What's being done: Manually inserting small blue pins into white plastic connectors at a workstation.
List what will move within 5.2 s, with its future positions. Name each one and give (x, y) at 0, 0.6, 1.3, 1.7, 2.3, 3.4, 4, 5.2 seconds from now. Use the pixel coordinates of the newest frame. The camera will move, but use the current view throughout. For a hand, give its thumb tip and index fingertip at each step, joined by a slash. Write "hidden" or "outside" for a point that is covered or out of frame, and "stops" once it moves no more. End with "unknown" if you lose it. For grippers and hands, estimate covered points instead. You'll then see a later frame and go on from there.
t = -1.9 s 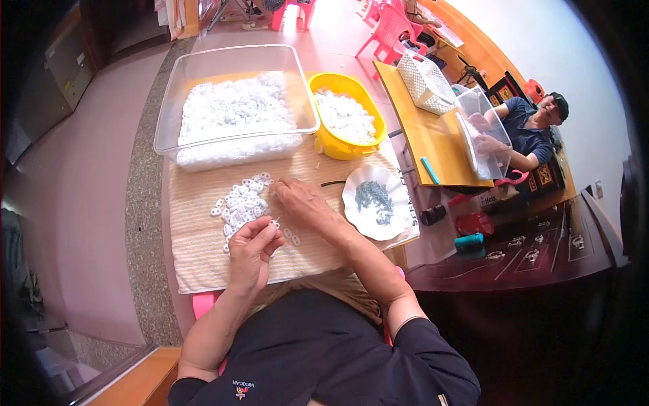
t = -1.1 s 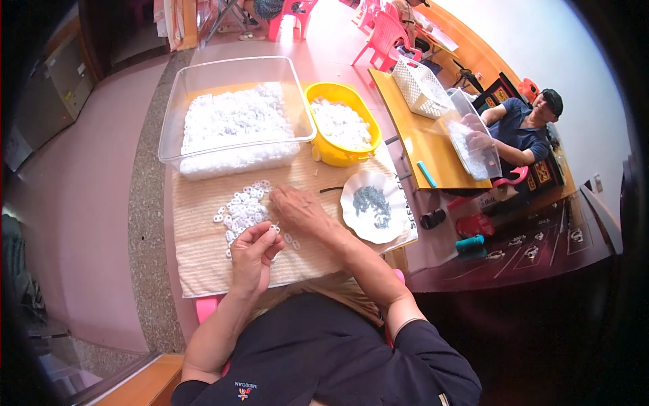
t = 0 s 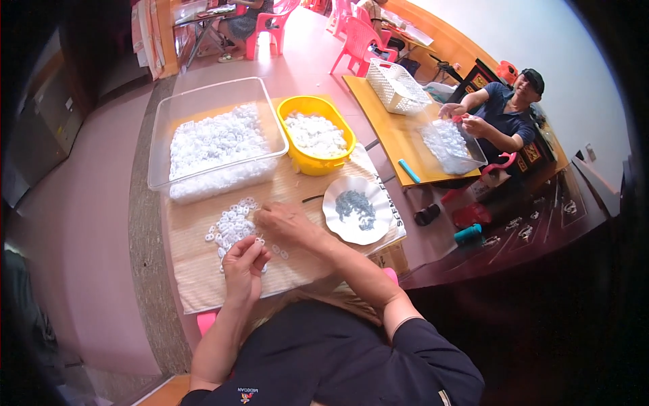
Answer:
right hand: (268, 221)/(267, 219) (266, 221)/(268, 220) (264, 222)/(262, 219) (272, 217)/(262, 209) (271, 218)/(265, 207) (274, 221)/(269, 210) (279, 221)/(274, 209) (284, 228)/(278, 214)

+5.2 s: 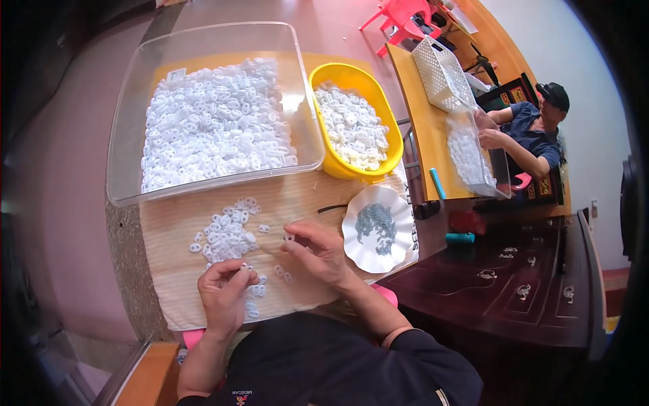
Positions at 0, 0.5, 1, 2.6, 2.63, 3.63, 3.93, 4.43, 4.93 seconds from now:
white oval two-hole connector shell: (289, 239) (298, 234) hidden (401, 211) (399, 212) (347, 237) (332, 243) (315, 245) (344, 238)
right hand: (291, 245)/(286, 228) (298, 238)/(298, 227) (294, 245)/(294, 230) (400, 218)/(404, 194) (395, 220)/(400, 197) (345, 245)/(346, 225) (329, 253)/(329, 232) (315, 255)/(313, 234) (342, 247)/(341, 223)

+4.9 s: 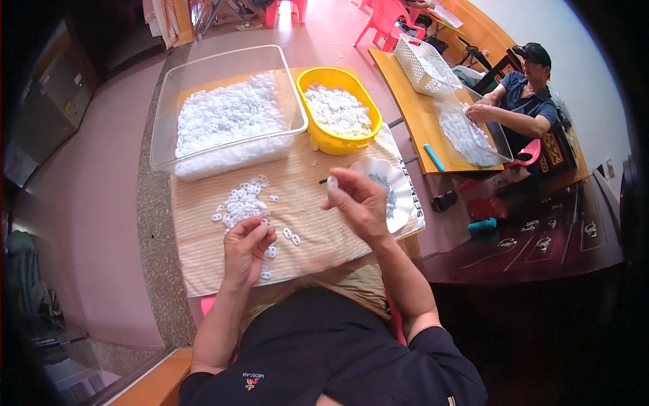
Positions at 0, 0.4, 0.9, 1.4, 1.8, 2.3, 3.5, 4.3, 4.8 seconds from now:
small white plastic connector insert: (266, 222) (266, 223) (266, 223) (269, 222) (269, 224) (272, 222) (276, 226) stops
white oval two-hole connector shell: (333, 183) (260, 182) (325, 179) (315, 189) (311, 197) (303, 204) (289, 220) stops
left hand: (263, 227)/(261, 219) (262, 225)/(260, 215) (264, 227)/(262, 220) (265, 226)/(264, 218) (265, 229)/(265, 222) (266, 227)/(267, 219) (272, 230)/(274, 222) stops
right hand: (331, 190)/(328, 171) (273, 200)/(260, 154) (325, 190)/(322, 168) (316, 197)/(312, 179) (312, 204)/(307, 188) (305, 207)/(299, 200) (291, 227)/(285, 214) stops

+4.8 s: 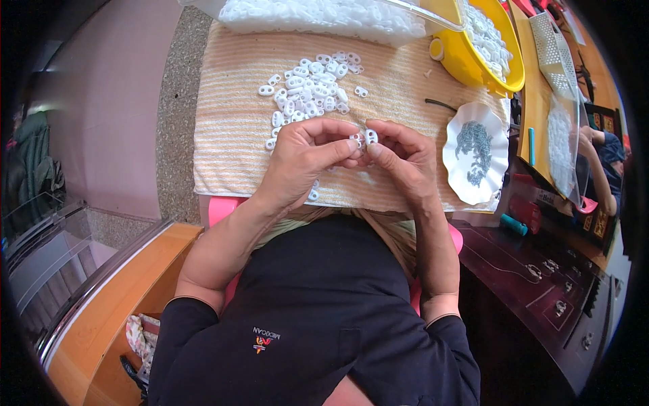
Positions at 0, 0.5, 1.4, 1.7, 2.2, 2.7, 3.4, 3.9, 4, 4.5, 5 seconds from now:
white oval two-hole connector shell: (371, 137) (372, 138) (368, 142) (368, 143) (369, 143) (365, 148) (361, 150) (359, 157) (359, 156) (359, 148) (360, 153)
left hand: (352, 143)/(356, 132) (353, 143)/(356, 133) (354, 146)/(360, 134) (355, 146)/(360, 135) (356, 144)/(362, 135) (357, 148)/(357, 143) (353, 148)/(346, 147) (351, 151)/(348, 152) (351, 151)/(347, 152) (350, 143)/(347, 146) (352, 150)/(349, 152)
right hand: (373, 148)/(367, 125) (372, 149)/(368, 126) (371, 152)/(365, 130) (370, 153)/(364, 130) (373, 154)/(365, 131) (370, 158)/(364, 136) (363, 162)/(360, 138) (361, 163)/(359, 145) (360, 164)/(358, 145) (360, 162)/(359, 137) (359, 168)/(359, 144)

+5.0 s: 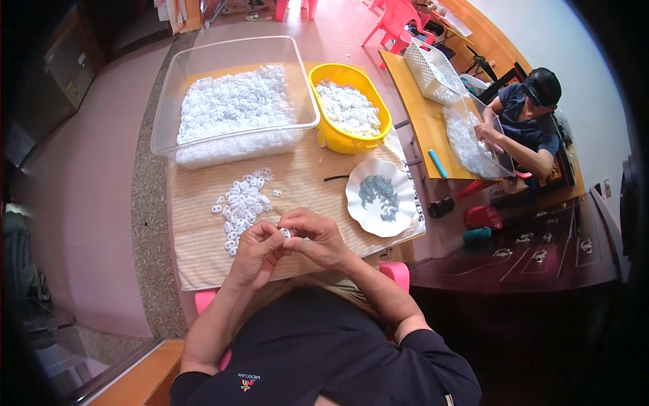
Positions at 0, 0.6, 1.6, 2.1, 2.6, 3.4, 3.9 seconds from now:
small white plastic connector insert: (277, 193) (277, 193) (277, 193) (277, 193) (276, 206) (276, 228) (272, 219)
left hand: (278, 232)/(278, 234) (281, 231)/(280, 233) (279, 227)/(279, 229) (261, 215)/(262, 217) (259, 214)/(258, 213) (266, 218)/(270, 215) (265, 218)/(269, 216)
right hand: (288, 243)/(282, 226) (291, 241)/(286, 226) (369, 102)/(379, 92) (303, 190)/(302, 179) (283, 196)/(286, 191) (278, 221)/(273, 214) (295, 227)/(292, 216)

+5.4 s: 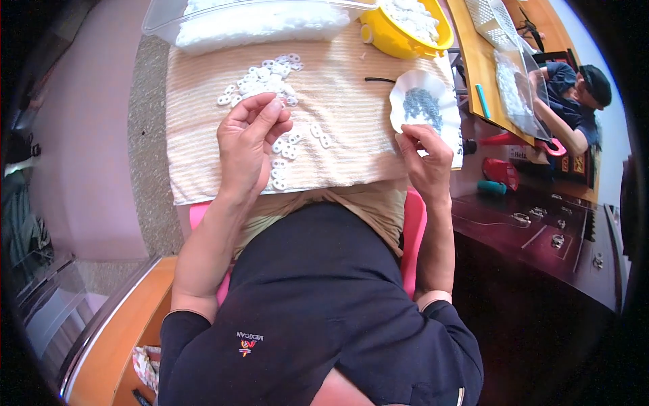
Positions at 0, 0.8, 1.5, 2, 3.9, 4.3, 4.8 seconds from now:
small white plastic connector insert: (281, 100) (283, 102) (285, 106) (285, 106) (317, 129) stops
left hand: (275, 105)/(274, 96) (275, 109)/(276, 100) (276, 109)/(277, 102) (277, 110)/(278, 102) (312, 134)/(311, 129) (312, 129)/(314, 123) (311, 130)/(316, 123)
right hand: (402, 138)/(405, 128) (401, 140)/(413, 124) (399, 136)/(406, 125) (392, 132)/(399, 126) (327, 142)/(328, 132) (332, 134)/(330, 130) (331, 130)/(327, 127)

